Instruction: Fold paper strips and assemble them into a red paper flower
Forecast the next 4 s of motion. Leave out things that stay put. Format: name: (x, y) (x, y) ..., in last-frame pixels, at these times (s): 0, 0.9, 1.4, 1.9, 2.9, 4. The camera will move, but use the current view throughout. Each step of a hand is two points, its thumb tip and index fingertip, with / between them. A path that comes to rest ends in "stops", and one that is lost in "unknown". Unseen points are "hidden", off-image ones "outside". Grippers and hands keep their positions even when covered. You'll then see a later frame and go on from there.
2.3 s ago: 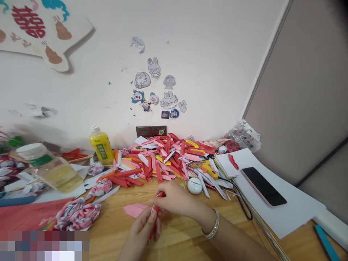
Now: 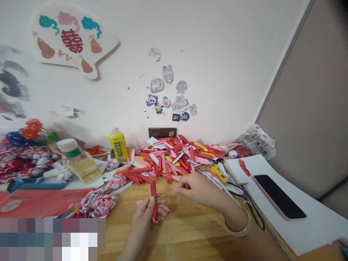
red folded paper strip bundle: (154, 202) (159, 204) (175, 219) (170, 216) (161, 208) (180, 222)
thin white string: (165, 194) (170, 202) hidden hidden (163, 203) (171, 208)
left hand: (159, 195)/(163, 198) (162, 199)/(165, 209) (178, 224)/(176, 224) (173, 214)/(167, 220) (163, 200)/(163, 211) (182, 218)/(176, 224)
right hand: (178, 189)/(186, 194) (178, 203)/(186, 206) (175, 200)/(168, 199) (160, 217)/(156, 220) (172, 204)/(173, 211) (174, 204)/(166, 200)

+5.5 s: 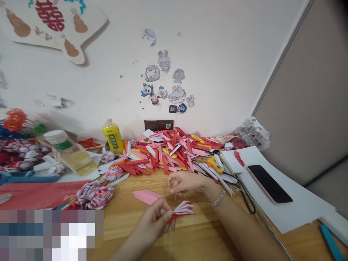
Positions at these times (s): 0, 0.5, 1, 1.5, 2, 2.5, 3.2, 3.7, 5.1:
red folded paper strip bundle: (177, 212) (160, 195) (151, 192) (149, 192) (157, 190) (150, 193) (157, 200) (151, 188) (155, 187)
thin white string: (175, 201) (160, 192) (160, 194) (158, 194) (159, 195) (159, 196) (155, 194) (153, 192) (153, 191)
left hand: (175, 208)/(170, 217) (161, 192)/(159, 201) (150, 187)/(150, 196) (151, 187)/(150, 197) (158, 191)/(154, 197) (151, 188)/(149, 196) (163, 195)/(161, 200) (151, 187)/(148, 194) (152, 188)/(152, 195)
right hand: (171, 195)/(170, 188) (164, 197)/(159, 192) (171, 198)/(172, 198) (164, 202)/(169, 203) (147, 236)/(157, 232) (168, 201)/(170, 202) (161, 198)/(156, 199) (157, 197)/(157, 207) (159, 196)/(158, 198)

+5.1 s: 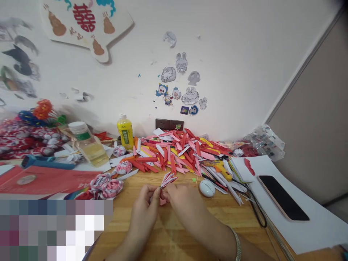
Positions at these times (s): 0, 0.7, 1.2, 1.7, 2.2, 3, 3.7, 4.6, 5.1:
red folded paper strip bundle: (164, 185) (162, 189) (164, 189) (165, 188) (167, 186) (165, 193) (165, 187) (166, 196) (170, 197)
left hand: (163, 186)/(161, 192) (164, 187)/(160, 200) (164, 185)/(167, 198) (166, 187)/(171, 196) (168, 188)/(173, 201) (166, 201)/(165, 219) (164, 183)/(172, 199) (166, 187)/(174, 200) (171, 189)/(171, 200)
right hand: (167, 194)/(167, 196) (171, 190)/(171, 195) (168, 189)/(173, 196) (169, 185)/(169, 188) (165, 188)/(168, 190) (169, 193)/(165, 197) (166, 188)/(166, 189) (163, 185)/(168, 187) (162, 185)/(171, 187)

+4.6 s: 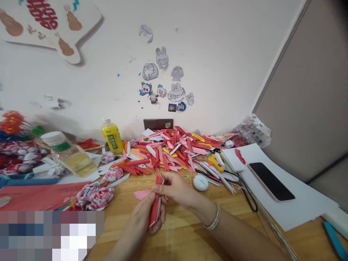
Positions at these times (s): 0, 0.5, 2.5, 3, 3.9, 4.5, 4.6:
red folded paper strip bundle: (157, 199) (161, 199) (154, 187) (156, 188) (160, 192) stops
right hand: (150, 188)/(158, 189) (152, 188)/(162, 189) (159, 184)/(153, 175) (160, 189)/(152, 177) (161, 195)/(163, 189) (158, 192)/(160, 185) (159, 192)/(160, 185)

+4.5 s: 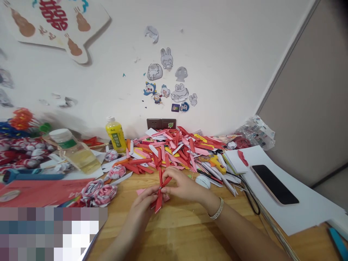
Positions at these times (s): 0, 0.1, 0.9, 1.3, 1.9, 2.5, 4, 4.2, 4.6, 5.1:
left hand: (158, 194)/(164, 187) (158, 194)/(164, 190) (160, 194)/(165, 197) (163, 192)/(166, 192) (164, 195)/(166, 186) (160, 200)/(159, 186) (159, 196)/(161, 195) (159, 196)/(162, 200) (160, 193)/(161, 194) (161, 195)/(160, 203)
right hand: (161, 191)/(162, 184) (161, 190)/(162, 184) (161, 191)/(163, 185) (162, 192)/(163, 184) (165, 193)/(166, 185) (162, 194)/(163, 189) (165, 193)/(169, 189) (164, 196)/(169, 194) (165, 194)/(168, 193) (169, 188)/(171, 187)

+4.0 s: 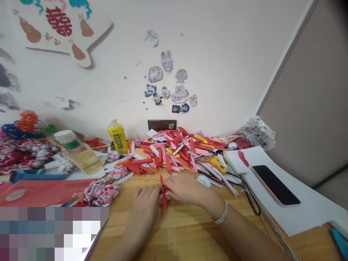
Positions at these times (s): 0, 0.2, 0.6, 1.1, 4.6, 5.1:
red folded paper strip bundle: (164, 192) (163, 194) (163, 191) (167, 190) (195, 207) (196, 206)
left hand: (160, 195)/(162, 195) (160, 195)/(163, 200) (161, 192)/(162, 193) (162, 195)/(161, 202) unknown
right hand: (166, 193)/(170, 189) (164, 196)/(169, 194) (165, 194)/(169, 193) (170, 188)/(172, 187) (199, 210)/(195, 207) (202, 206)/(198, 204)

